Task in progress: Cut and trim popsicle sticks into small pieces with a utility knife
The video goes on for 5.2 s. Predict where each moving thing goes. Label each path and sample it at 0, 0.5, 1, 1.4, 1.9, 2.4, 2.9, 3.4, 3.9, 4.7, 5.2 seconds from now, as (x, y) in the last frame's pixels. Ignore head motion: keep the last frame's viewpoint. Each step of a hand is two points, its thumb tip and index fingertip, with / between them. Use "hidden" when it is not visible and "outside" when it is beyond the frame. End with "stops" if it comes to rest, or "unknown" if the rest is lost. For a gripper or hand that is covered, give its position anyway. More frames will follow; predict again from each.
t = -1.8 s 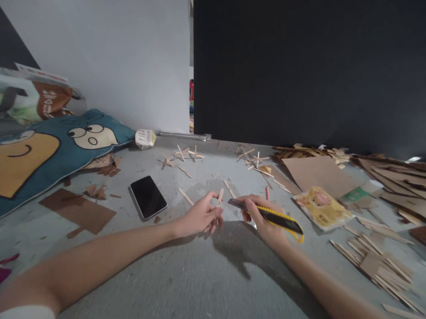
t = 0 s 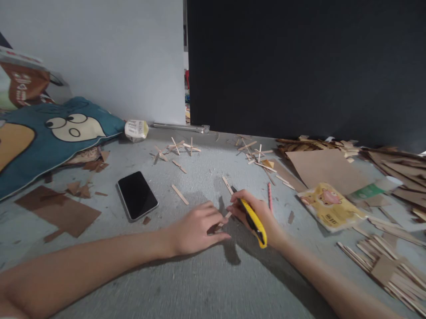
yellow and black utility knife: (252, 218) (241, 224) (277, 191) (278, 175) (254, 187) (254, 191) (253, 192) (248, 191) (245, 193) (270, 189) (267, 195)
wooden popsicle stick: (224, 220) (226, 213) (222, 210) (222, 213) (223, 215) (222, 216) (223, 215) (222, 214) (215, 216) (220, 212) (217, 210)
left hand: (268, 234)/(264, 228) (262, 227)/(269, 221) (259, 224)/(264, 224) (261, 225)/(270, 215) (259, 227)/(263, 191) (263, 230)/(262, 187) (262, 230)/(261, 188) (261, 230)/(260, 188) (253, 211)/(258, 183) (257, 200)/(264, 214) (264, 216)/(258, 225)
right hand: (265, 208)/(270, 206) (268, 211)/(266, 209) (293, 180)/(284, 181) (300, 158)/(299, 191) (274, 180)/(282, 203) (272, 186)/(284, 205) (271, 188)/(283, 206) (263, 191)/(278, 209) (265, 190)/(278, 207) (285, 181)/(299, 202) (282, 186)/(294, 208)

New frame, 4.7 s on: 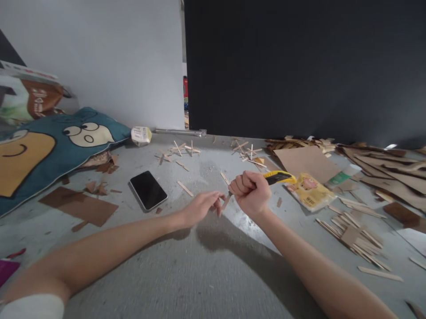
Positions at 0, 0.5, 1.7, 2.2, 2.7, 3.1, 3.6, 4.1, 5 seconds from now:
yellow and black utility knife: (268, 179) (266, 184) (291, 172) (286, 173) (281, 174) (277, 174) (251, 185) (248, 186) (245, 191)
wooden popsicle stick: (226, 203) (224, 202) (226, 188) (226, 219) (221, 221) (223, 221) stops
left hand: (258, 190)/(264, 203) (264, 204)/(259, 213) (261, 196)/(257, 204) (249, 213)/(252, 221) (260, 208)/(258, 215) (262, 214)/(261, 209) (265, 220)/(262, 208) (266, 225)/(263, 207) (266, 226)/(263, 207)
right hand: (279, 171)/(292, 188) (277, 174)/(288, 193) (285, 160)/(297, 182) unknown

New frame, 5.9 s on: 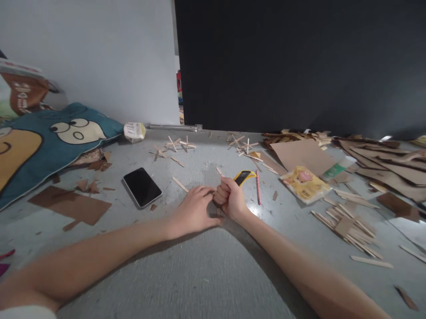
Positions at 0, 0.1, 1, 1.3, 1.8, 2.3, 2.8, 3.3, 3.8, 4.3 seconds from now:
yellow and black utility knife: (238, 181) (238, 181) (254, 168) (269, 183) (261, 203) (261, 205) (260, 205) (258, 210) (261, 201) (262, 191)
wooden popsicle stick: (220, 214) (220, 215) (218, 189) (217, 186) (225, 182) (228, 184) (228, 184) (227, 184) (225, 189) (225, 190)
left hand: (261, 220)/(259, 200) (261, 221)/(258, 200) (255, 200)/(262, 182) (258, 189)/(259, 179) (260, 182)/(256, 190) (260, 184)/(256, 193) (262, 184)/(256, 193) (262, 185)/(255, 193) stops
right hand: (256, 177)/(269, 192) (257, 176)/(269, 190) (293, 153)/(279, 164) (294, 167)/(280, 170) (274, 190)/(268, 186) (273, 194)/(263, 187) (273, 194)/(263, 187) (271, 197)/(259, 187) (270, 188)/(262, 187) (275, 180)/(265, 183)

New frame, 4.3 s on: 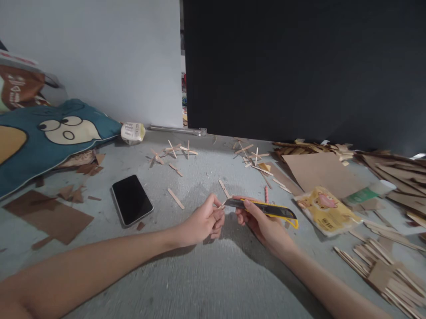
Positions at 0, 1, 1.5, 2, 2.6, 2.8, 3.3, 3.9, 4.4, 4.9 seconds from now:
yellow and black utility knife: (265, 210) (262, 214) (272, 218) (266, 232) (260, 236) (259, 239) (257, 242) (256, 241) (256, 242) (263, 233)
left hand: (267, 206)/(257, 210) (266, 205)/(256, 210) (267, 206)/(258, 209) (268, 208)/(263, 207) (268, 209)/(262, 208) (265, 212)/(261, 206) (263, 212)/(263, 203) stops
right hand: (281, 199)/(268, 199) (275, 202)/(265, 202) (284, 202)/(272, 198) (275, 214)/(272, 210) (272, 220)/(269, 215) (271, 221)/(269, 216) (269, 223)/(266, 217) (270, 221)/(268, 216) (267, 222)/(265, 218) (272, 214)/(269, 211)

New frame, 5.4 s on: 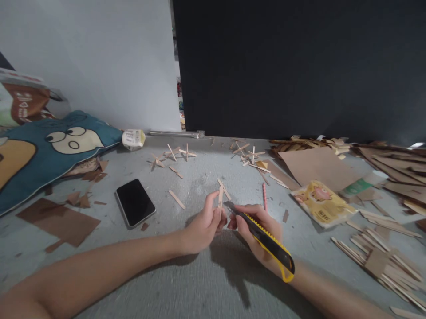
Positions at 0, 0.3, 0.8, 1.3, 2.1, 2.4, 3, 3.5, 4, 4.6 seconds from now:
yellow and black utility knife: (264, 237) (260, 238) (256, 239) (260, 234) (261, 238) (259, 238) (260, 240) (264, 231) (256, 238) (268, 212)
left hand: (262, 207)/(262, 195) (260, 206)/(262, 196) (262, 209)/(266, 202) (261, 207)/(266, 203) (260, 204)/(261, 205) (260, 207)/(258, 209) (259, 211)/(260, 212) (266, 207)/(260, 213) (268, 208)/(263, 214) (267, 209)/(265, 211)
right hand: (273, 215)/(271, 211) (270, 218)/(268, 213) (268, 219)/(266, 213) (270, 214)/(269, 211) (271, 217)/(269, 212) (270, 218)/(268, 212) (269, 219)/(268, 214) (272, 213)/(271, 210) (268, 218)/(267, 213) (286, 198)/(277, 201)

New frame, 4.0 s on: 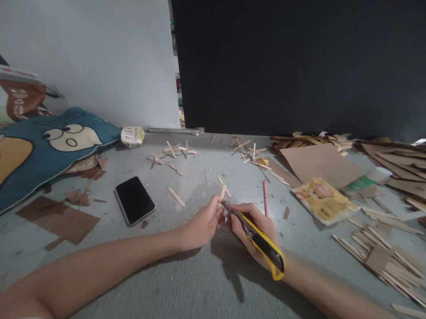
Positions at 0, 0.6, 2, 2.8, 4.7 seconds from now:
yellow and black utility knife: (256, 236) (268, 209) (250, 231) (257, 233) hidden
left hand: (267, 205)/(263, 212) (267, 207)/(265, 209) (262, 195)/(254, 202) (262, 200)/(262, 194) (263, 210)/(263, 197)
right hand: (268, 216)/(267, 211) (286, 196)/(277, 199) (273, 210)/(271, 206) (273, 216)/(269, 207) unknown

